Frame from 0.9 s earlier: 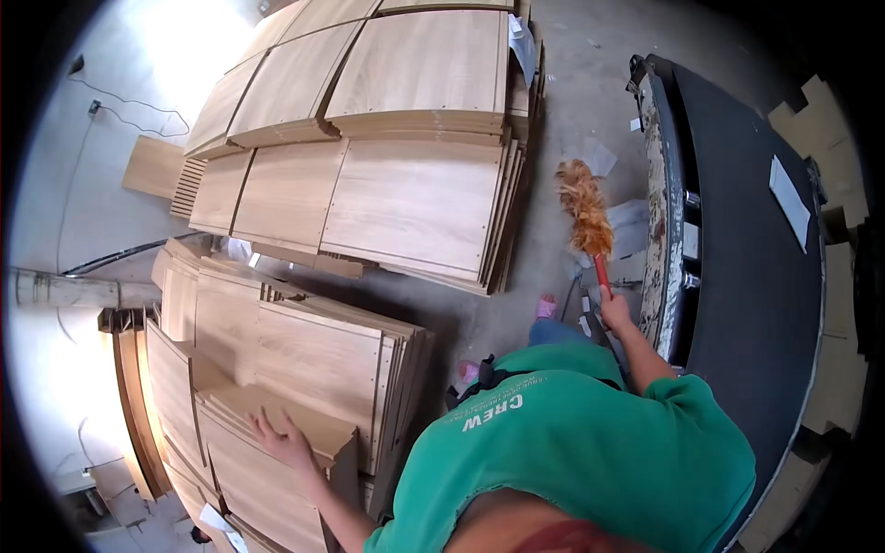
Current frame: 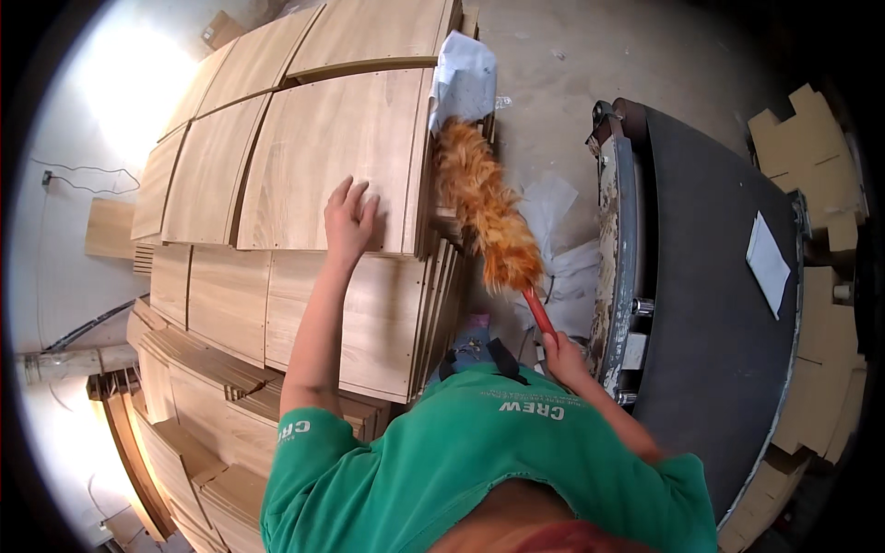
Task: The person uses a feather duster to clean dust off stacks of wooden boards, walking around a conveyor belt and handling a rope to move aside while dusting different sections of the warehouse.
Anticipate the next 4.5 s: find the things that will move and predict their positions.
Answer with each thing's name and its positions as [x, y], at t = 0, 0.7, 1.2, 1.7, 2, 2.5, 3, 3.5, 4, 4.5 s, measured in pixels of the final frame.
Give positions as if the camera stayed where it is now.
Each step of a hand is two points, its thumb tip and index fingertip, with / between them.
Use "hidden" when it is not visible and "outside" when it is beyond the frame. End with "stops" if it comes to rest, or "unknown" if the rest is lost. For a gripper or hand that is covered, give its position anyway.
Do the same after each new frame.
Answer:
orange feather duster with red handle: [499, 232] [489, 154] [496, 184] [537, 58] [540, 138] [559, 36] [538, 43] [560, 37] [575, 87] [588, 83]
left hand: [374, 201]/[365, 187] [385, 195]/[372, 177] [386, 198]/[373, 178] [369, 207]/[358, 184] [368, 216]/[355, 192] [364, 216]/[350, 191] [371, 232]/[357, 202] [424, 24]/[416, 18] outside outside
right hand: [547, 335]/[551, 339] [499, 234]/[510, 240] [504, 253]/[512, 262] [532, 97]/[533, 108] [588, 161]/[588, 159] [578, 85]/[585, 86] [592, 83]/[593, 82] [607, 72]/[612, 77] [611, 107]/[619, 114] [608, 100]/[617, 109]

